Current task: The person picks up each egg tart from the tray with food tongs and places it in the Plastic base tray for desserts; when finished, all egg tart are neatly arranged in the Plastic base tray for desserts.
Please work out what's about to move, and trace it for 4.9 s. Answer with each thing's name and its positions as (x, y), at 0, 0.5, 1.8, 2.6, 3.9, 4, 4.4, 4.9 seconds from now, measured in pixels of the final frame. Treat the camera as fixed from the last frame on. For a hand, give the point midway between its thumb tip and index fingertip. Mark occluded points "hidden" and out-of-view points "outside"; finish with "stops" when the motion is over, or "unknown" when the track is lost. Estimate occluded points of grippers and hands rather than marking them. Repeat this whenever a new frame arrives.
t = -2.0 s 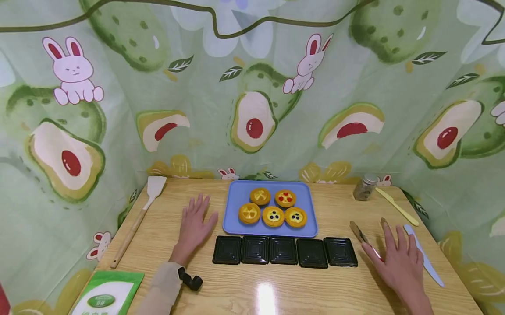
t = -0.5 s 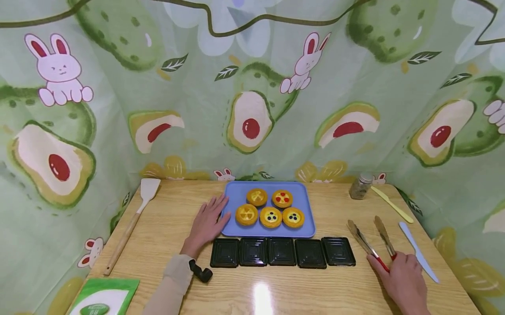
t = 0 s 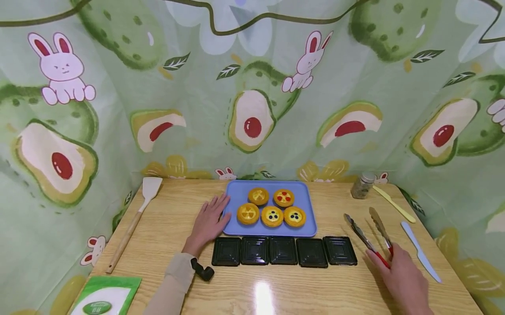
metal tongs with red grips: (376, 241) (345, 236) (314, 227) (314, 228) (316, 225) (317, 224) (315, 223) (303, 223)
blueberry egg tart: (295, 216) (295, 216) (295, 216) (295, 216) (298, 212) (297, 210) (295, 208) (281, 209)
right hand: (375, 252) (349, 245) (319, 232) (319, 235) (323, 234) (323, 233) (321, 231) (307, 228)

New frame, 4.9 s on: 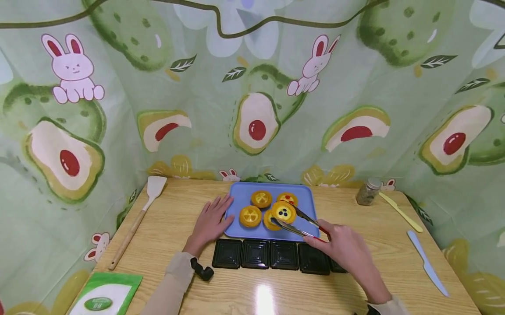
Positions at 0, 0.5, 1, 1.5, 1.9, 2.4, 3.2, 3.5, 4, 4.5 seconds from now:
metal tongs with red grips: (305, 227) (286, 235) (263, 241) (252, 254) (253, 255) (253, 256) (259, 241) (274, 225) (293, 212) (304, 211)
blueberry egg tart: (283, 213) (263, 222) (239, 231) (227, 247) stops
right hand: (309, 233) (295, 242) (270, 245) (257, 254) (259, 257) (258, 257) (265, 241) (280, 230) (297, 215) (306, 213)

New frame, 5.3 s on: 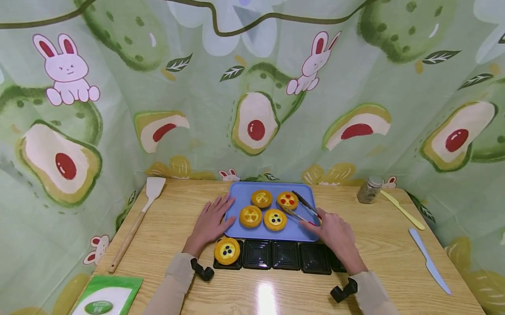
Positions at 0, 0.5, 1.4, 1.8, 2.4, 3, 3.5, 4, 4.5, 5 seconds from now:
metal tongs with red grips: (305, 214) (306, 215) (305, 216) (306, 216) (307, 214) (307, 213) (302, 217) (300, 228) (296, 236) (287, 253)
red berry egg tart: (287, 201) (287, 201) (287, 201) (288, 200) (289, 197) (287, 197) (280, 200) (276, 211) (270, 223) (259, 246)
right hand: (308, 216) (308, 221) (308, 221) (309, 221) (311, 220) (310, 219) (305, 220) (303, 230) (300, 241) (289, 252)

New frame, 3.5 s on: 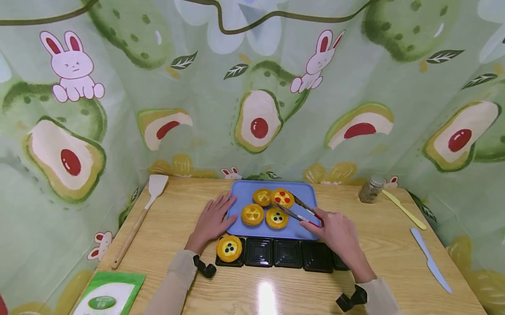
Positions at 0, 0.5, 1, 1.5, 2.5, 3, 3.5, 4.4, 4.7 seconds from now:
metal tongs with red grips: (304, 215) (302, 226) (298, 234) (289, 251) (288, 254) (289, 248) (298, 237) (300, 230) (299, 231)
red berry egg tart: (282, 199) (279, 209) (273, 221) (261, 244) (260, 249) stops
right hand: (307, 218) (305, 228) (302, 239) (292, 250) (291, 255) (292, 249) (299, 235) stops

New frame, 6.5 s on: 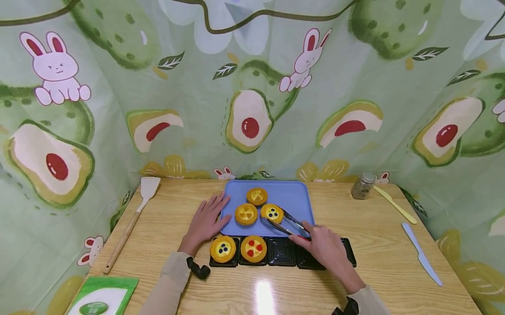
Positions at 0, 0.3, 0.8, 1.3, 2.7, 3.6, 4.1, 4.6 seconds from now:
metal tongs with red grips: (294, 229) (294, 228) (297, 226) (299, 231) (310, 262) (309, 256) (306, 244) (298, 238)
blueberry egg tart: (272, 214) (272, 212) (273, 209) (274, 215) (282, 249) stops
right hand: (298, 235) (299, 234) (300, 230) (304, 238) (311, 264) (311, 256) (308, 247) (301, 241)

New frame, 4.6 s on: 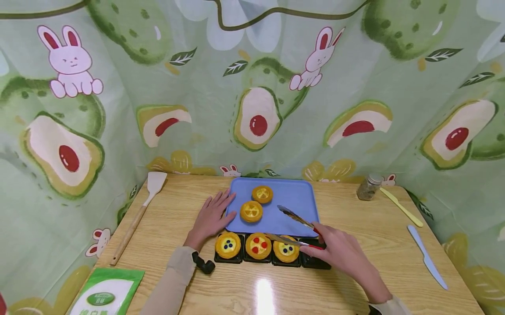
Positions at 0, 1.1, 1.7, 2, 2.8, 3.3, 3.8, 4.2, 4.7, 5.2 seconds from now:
metal tongs with red grips: (304, 236) (277, 218) (275, 219) (275, 218) (275, 219) (279, 217) (290, 218) (305, 224) (326, 235) (340, 252)
yellow fruit egg tart: (251, 212) (251, 212) (251, 212) (251, 212) (252, 212) (255, 209) (265, 209) (279, 211) (299, 220) (311, 236)
right hand: (306, 239) (279, 220) (277, 221) (276, 219) (276, 219) (280, 218) (292, 220) (305, 225) (325, 235) (338, 253)

